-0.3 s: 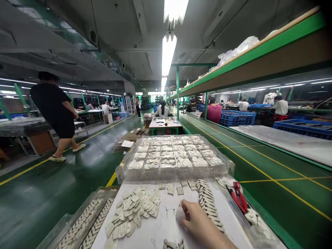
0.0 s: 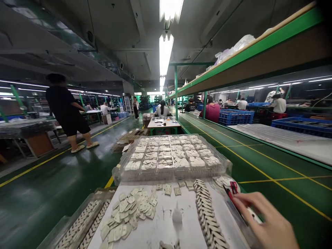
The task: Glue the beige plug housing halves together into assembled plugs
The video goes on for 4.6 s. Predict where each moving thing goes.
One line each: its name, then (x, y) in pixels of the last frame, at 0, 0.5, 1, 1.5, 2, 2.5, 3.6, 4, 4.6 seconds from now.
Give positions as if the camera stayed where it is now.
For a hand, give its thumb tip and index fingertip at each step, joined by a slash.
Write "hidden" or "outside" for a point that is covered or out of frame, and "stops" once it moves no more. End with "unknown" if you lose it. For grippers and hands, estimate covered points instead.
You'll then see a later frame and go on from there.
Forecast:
thin metal rod: hidden hidden hidden (295, 235) outside outside outside outside outside
right hand: (233, 203)/(233, 200) (244, 212)/(246, 211) (255, 213)/(264, 225) (328, 237)/(324, 248) outside outside (277, 223)/(286, 221) outside outside

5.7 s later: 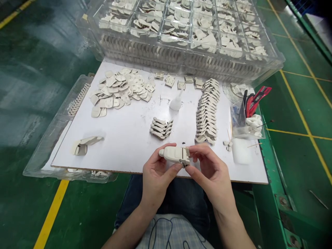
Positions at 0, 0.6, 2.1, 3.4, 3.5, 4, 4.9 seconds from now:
large beige plug housing half: (174, 154) (179, 154) (183, 151) (182, 153) (184, 153) (180, 159) (183, 144)
small square beige housing half: (186, 157) (189, 163) (183, 167) (182, 169) (183, 169) (180, 174) (182, 159)
left hand: (181, 161)/(175, 146) (185, 162)/(174, 150) (176, 163)/(182, 164) (177, 162)/(179, 164) (177, 164)/(180, 168) (177, 166)/(180, 168) (176, 157)/(179, 156)
right hand: (186, 165)/(187, 151) (183, 167)/(188, 156) (183, 164)/(181, 156) (184, 165)/(180, 155) (187, 166)/(177, 156) (181, 171)/(182, 157) (184, 156)/(181, 150)

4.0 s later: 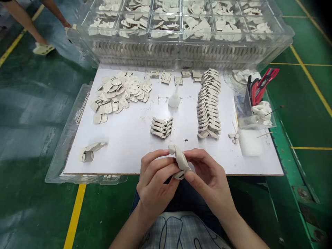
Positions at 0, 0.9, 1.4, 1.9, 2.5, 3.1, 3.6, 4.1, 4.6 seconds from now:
large beige plug housing half: (180, 158) (183, 143) (184, 155) (83, 168) (86, 155) stops
small square beige housing half: (180, 174) (182, 158) (178, 165) (74, 183) (79, 164) stops
large beige plug housing half: (160, 134) (160, 134) (160, 134) (160, 134) (160, 134) (161, 134) (173, 153) (173, 163) (172, 155)
left hand: (179, 165)/(181, 167) (178, 156)/(180, 155) (167, 164)/(171, 148) (94, 162)/(89, 158) (97, 157)/(78, 153) (153, 134)/(154, 132) (158, 154)/(161, 154) (176, 172)/(177, 154) (175, 161)/(175, 149)
right hand: (183, 171)/(182, 156) (185, 154)/(182, 148) (183, 166)/(177, 151) (178, 161)/(172, 148) (179, 158)/(173, 149) (187, 156)/(180, 150) (180, 163)/(177, 143) (176, 162)/(171, 159) (176, 156)/(171, 156)

